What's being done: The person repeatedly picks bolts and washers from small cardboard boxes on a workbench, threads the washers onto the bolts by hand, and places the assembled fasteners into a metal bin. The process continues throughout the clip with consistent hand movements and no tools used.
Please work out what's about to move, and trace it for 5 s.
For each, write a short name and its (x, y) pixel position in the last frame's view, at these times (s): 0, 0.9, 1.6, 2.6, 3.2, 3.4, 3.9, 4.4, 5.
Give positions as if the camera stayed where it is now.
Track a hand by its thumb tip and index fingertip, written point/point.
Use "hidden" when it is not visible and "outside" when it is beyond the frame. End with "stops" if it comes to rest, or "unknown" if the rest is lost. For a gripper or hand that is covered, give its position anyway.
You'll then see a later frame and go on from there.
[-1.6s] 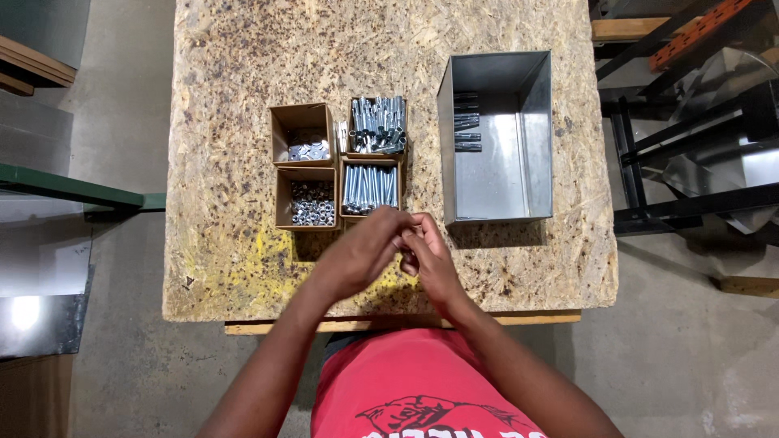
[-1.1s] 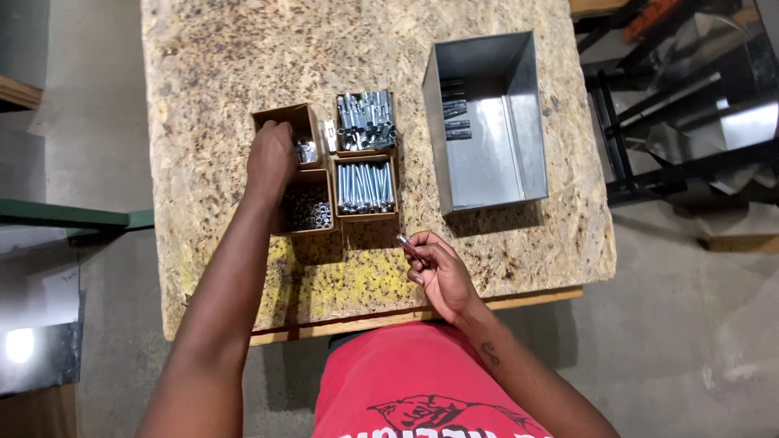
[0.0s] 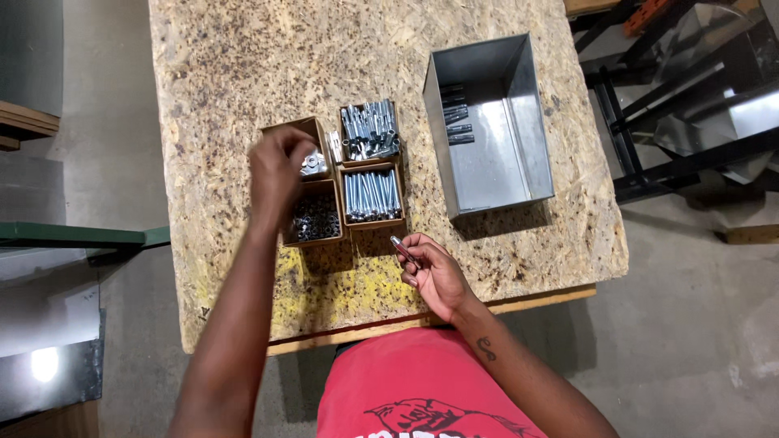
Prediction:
steel bolt with sleeve: (404, 252) (410, 266) (419, 265) (408, 269) (399, 278) (397, 283) (397, 283) (436, 272) (463, 271)
flat silver washer: hidden (408, 255) (418, 254) (407, 258) (397, 267) (395, 275) (395, 277) (432, 263) (458, 263)
small hex nut: hidden hidden hidden hidden (376, 265) (383, 277) (387, 277) (435, 269) (478, 266)
left hand: (315, 148)/(316, 142) (385, 235)/(386, 224) (321, 215)/(322, 212) (318, 215)/(321, 224) (373, 267)/(367, 256) (382, 275)/(377, 265) (383, 274)/(383, 267) (438, 273)/(432, 266) (478, 272)/(493, 244)
right hand: (409, 251)/(405, 244) (418, 257)/(413, 251) (427, 257)/(420, 250) (417, 263)/(409, 254) (406, 271)/(402, 264) (401, 276)/(397, 269) (402, 276)/(398, 268) (436, 268)/(430, 263) (466, 262)/(458, 253)

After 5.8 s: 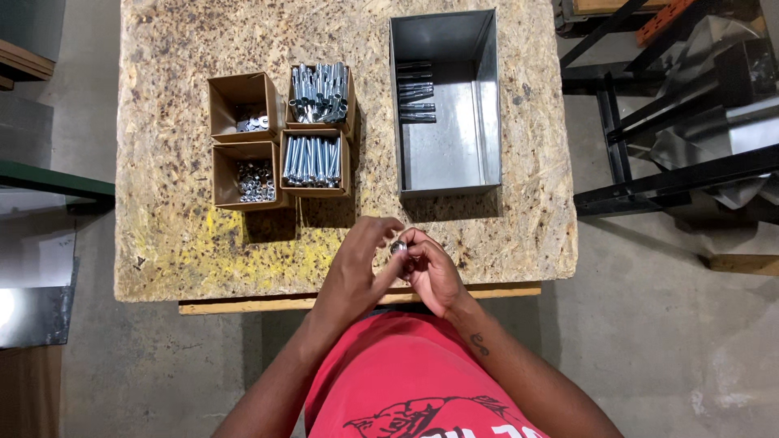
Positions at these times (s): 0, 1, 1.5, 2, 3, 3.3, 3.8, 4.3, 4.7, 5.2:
steel bolt with sleeve: (405, 253) (404, 259) (404, 256) (392, 246) hidden hidden (415, 128) stops
flat silver washer: (399, 248) (397, 255) (389, 249) (384, 239) hidden hidden hidden hidden hidden hidden
small hex nut: (397, 247) (395, 255) (385, 247) (381, 237) hidden hidden hidden hidden hidden hidden
long steel bolt: hidden hidden hidden hidden hidden hidden hidden (385, 196) (378, 204) (403, 190)
metal anchor sleeve: hidden hidden hidden hidden hidden hidden hidden hidden (303, 105) (360, 159)
left hand: (400, 253)/(403, 227) (393, 259)/(398, 252) (382, 251)/(381, 242) (364, 248)/(372, 237) (305, 196)/(301, 179) (320, 183)/(313, 169) (313, 176)/(313, 158) (330, 129)/(329, 113) (298, 100)/(304, 99) (349, 147)/(361, 136)
right hand: (409, 250)/(403, 245) (406, 254)/(402, 250) (395, 260)/(395, 250) (395, 234)/(379, 250) (414, 131)/(411, 130) (409, 132)/(408, 125) (388, 141)/(391, 140) (381, 178)/(366, 175) (377, 209)/(378, 194) (398, 192)/(397, 175)

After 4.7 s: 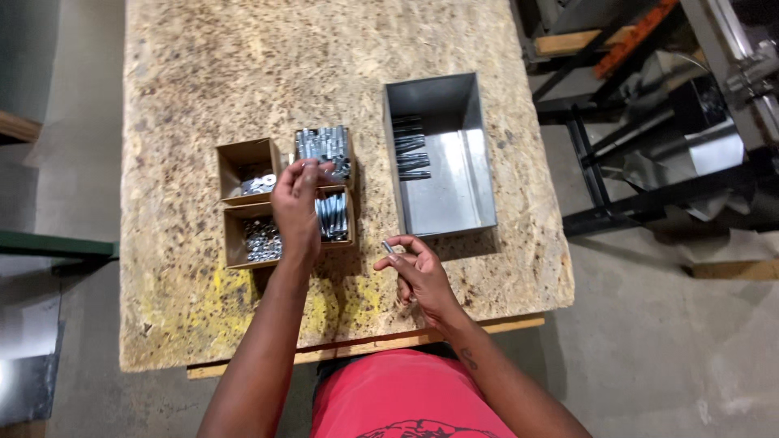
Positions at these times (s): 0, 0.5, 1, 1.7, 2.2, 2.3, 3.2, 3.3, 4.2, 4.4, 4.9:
long steel bolt: (391, 252) (418, 241) (426, 255) (389, 287) (398, 293) (401, 292) (403, 276) (410, 279) (409, 296) (406, 301) (388, 311)
metal anchor sleeve: (316, 167) (376, 215) (429, 256) (392, 289) (400, 297) (403, 296) (404, 278) (411, 281) (409, 299) (406, 303) (389, 314)
flat silver washer: hidden hidden hidden hidden hidden hidden (393, 261) (402, 270) (406, 287) (403, 290) (387, 300)
left hand: (313, 164)/(316, 161) (366, 206)/(375, 193) (404, 253)/(405, 246) (265, 169)/(269, 161) (263, 167)/(265, 172) (262, 169)/(267, 171) (384, 256)/(387, 254) (401, 268)/(401, 263) (273, 230)/(264, 222) (268, 234)/(267, 219) (279, 221)/(278, 226)
right hand: (391, 257)/(389, 242) (414, 243)/(410, 227) (410, 255)/(405, 247) (389, 282)/(388, 278) (400, 297)/(398, 289) (403, 295)/(401, 288) (407, 272)/(404, 266) (412, 270)/(410, 269) (412, 287)/(408, 284) (410, 290)/(407, 287) (394, 303)/(389, 297)

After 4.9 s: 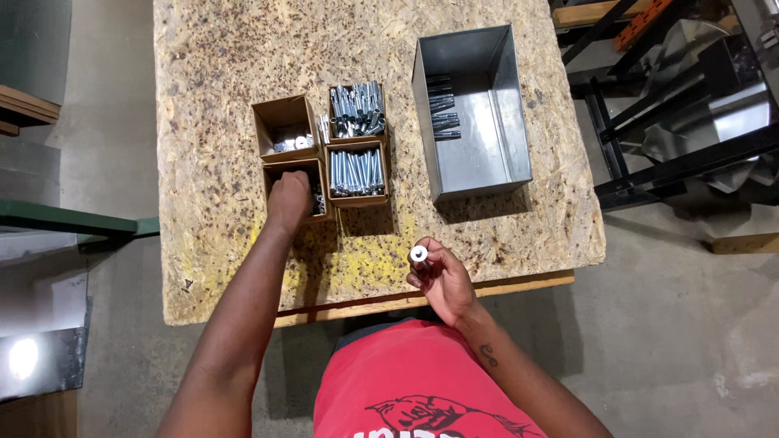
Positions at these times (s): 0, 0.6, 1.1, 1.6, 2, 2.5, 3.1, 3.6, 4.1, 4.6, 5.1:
long steel bolt: (420, 264) (417, 263) (415, 261) (425, 254) (433, 249) (443, 242) (441, 231) (442, 227) stops
flat silver washer: (419, 253) (416, 252) (415, 252) (431, 244) (435, 235) (440, 232) (438, 223) (440, 219) stops
small hex nut: hidden hidden (407, 235) (432, 241) (439, 232) (447, 227) (444, 216) (448, 209) stops
left hand: (305, 186)/(304, 191) (308, 194)/(309, 187) (409, 241)/(400, 229) (437, 245)/(427, 242) (443, 235)/(435, 232) (457, 231)/(448, 212) (454, 218)/(446, 207) (458, 211)/(441, 202) (465, 212)/(443, 200) (451, 206)/(448, 196) (453, 209)/(447, 205)
right hand: (426, 255)/(420, 251) (423, 256)/(418, 251) (424, 254)/(414, 247) (434, 248)/(418, 233) (439, 239)/(425, 224) (451, 234)/(435, 218) (445, 224)/(427, 209) (448, 222)/(435, 215) (447, 218)/(439, 215) (446, 217)/(439, 210) (444, 215)/(435, 205)

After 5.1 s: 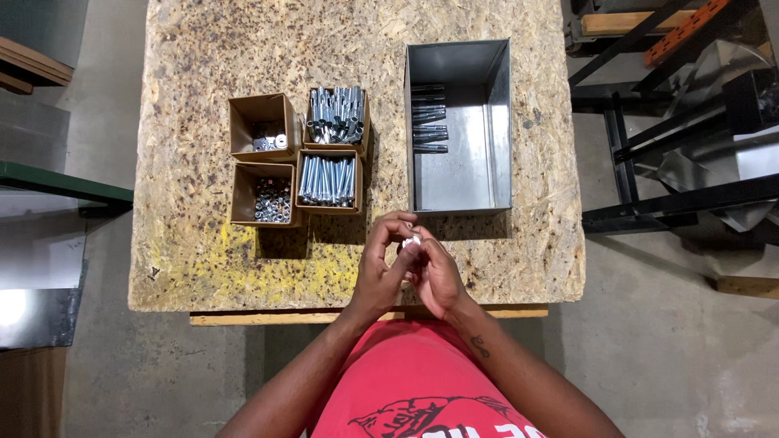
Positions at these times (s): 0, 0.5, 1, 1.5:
right hand: (411, 243)/(404, 229) (406, 240)/(401, 230) (410, 242)/(397, 236) (396, 244)/(401, 259)

